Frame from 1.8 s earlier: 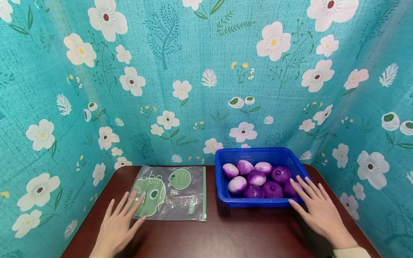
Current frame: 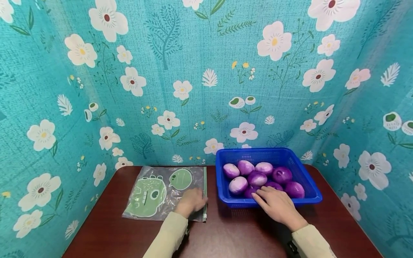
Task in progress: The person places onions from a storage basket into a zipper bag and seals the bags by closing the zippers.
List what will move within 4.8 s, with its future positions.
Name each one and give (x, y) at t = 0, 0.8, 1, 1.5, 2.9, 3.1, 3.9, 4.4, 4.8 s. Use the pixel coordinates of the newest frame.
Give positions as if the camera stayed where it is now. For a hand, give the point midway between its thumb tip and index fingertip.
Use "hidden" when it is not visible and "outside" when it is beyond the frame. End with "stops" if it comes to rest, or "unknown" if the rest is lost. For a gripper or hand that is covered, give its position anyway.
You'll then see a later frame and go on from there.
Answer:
clear zipper bag with green print: (168, 193) (168, 193) (168, 192) (171, 189) (165, 182) (165, 182) (165, 184) (168, 184) (169, 184)
left hand: (207, 196) (204, 199) (205, 198) (201, 189) (183, 173) (184, 174) (186, 178) (190, 180) (190, 180)
right hand: (257, 195) (258, 195) (258, 195) (258, 194) (258, 194) (258, 195) (222, 184) (196, 175) (198, 175)

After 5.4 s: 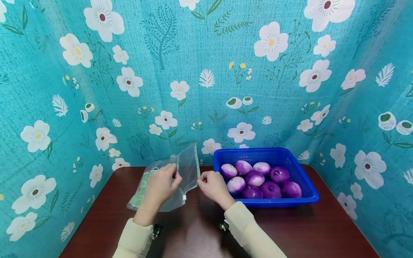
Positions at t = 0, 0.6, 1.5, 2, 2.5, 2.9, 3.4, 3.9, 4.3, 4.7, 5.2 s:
left hand: (180, 177) (170, 172) (173, 174) (174, 176) (179, 177) stops
right hand: (205, 183) (211, 186) (210, 186) (209, 186) (216, 182) (238, 172) (267, 173) (272, 182) (269, 187) (265, 186) (257, 181)

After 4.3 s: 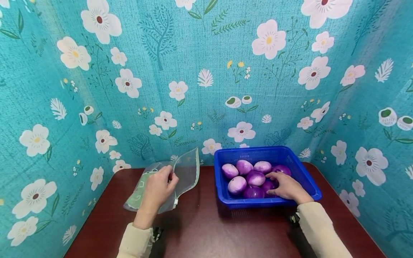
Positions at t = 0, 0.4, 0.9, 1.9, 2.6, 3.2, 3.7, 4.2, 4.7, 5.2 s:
purple onion: (256, 178) (256, 178) (252, 179) (250, 178) (250, 175) (248, 174) (239, 174) (221, 176) (199, 178) (190, 180)
right hand: (270, 186) (266, 185) (258, 180) (254, 177) (255, 174) (254, 173) (244, 174) (227, 175) (204, 178) (192, 180)

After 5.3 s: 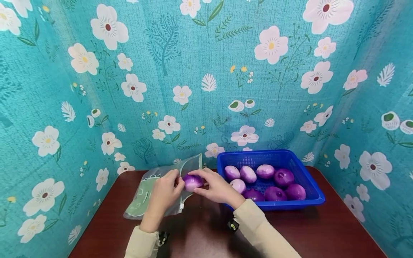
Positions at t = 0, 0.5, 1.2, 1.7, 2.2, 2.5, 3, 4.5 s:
purple onion: (192, 183) (183, 185) (183, 185) hidden hidden hidden hidden hidden
purple onion: (254, 196) (254, 196) (254, 196) (254, 196) (254, 196) (251, 195) (250, 193) (244, 178)
right hand: (194, 183) (196, 185) (212, 181) (244, 181) (250, 189) (249, 192) (249, 193) (244, 176)

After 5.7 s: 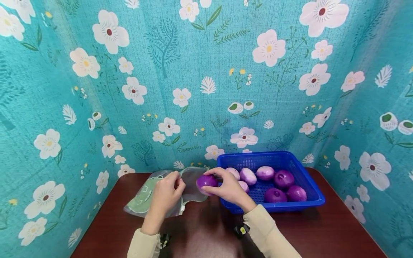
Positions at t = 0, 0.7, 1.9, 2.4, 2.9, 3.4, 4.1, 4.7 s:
purple onion: (207, 184) (201, 189) (195, 195) (191, 192) stops
right hand: (207, 182) (200, 187) (198, 196) (210, 188) (234, 179) (240, 185) (239, 189) (239, 191)

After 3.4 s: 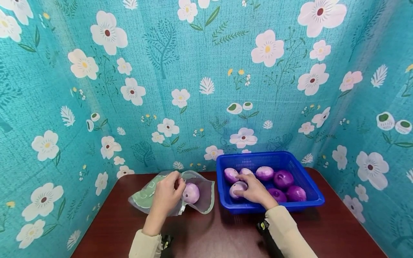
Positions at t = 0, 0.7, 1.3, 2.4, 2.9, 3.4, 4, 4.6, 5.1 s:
pale purple onion: (238, 191) (236, 192) (236, 193) (236, 189) (236, 189) (235, 188) (235, 188) (234, 187) (233, 182)

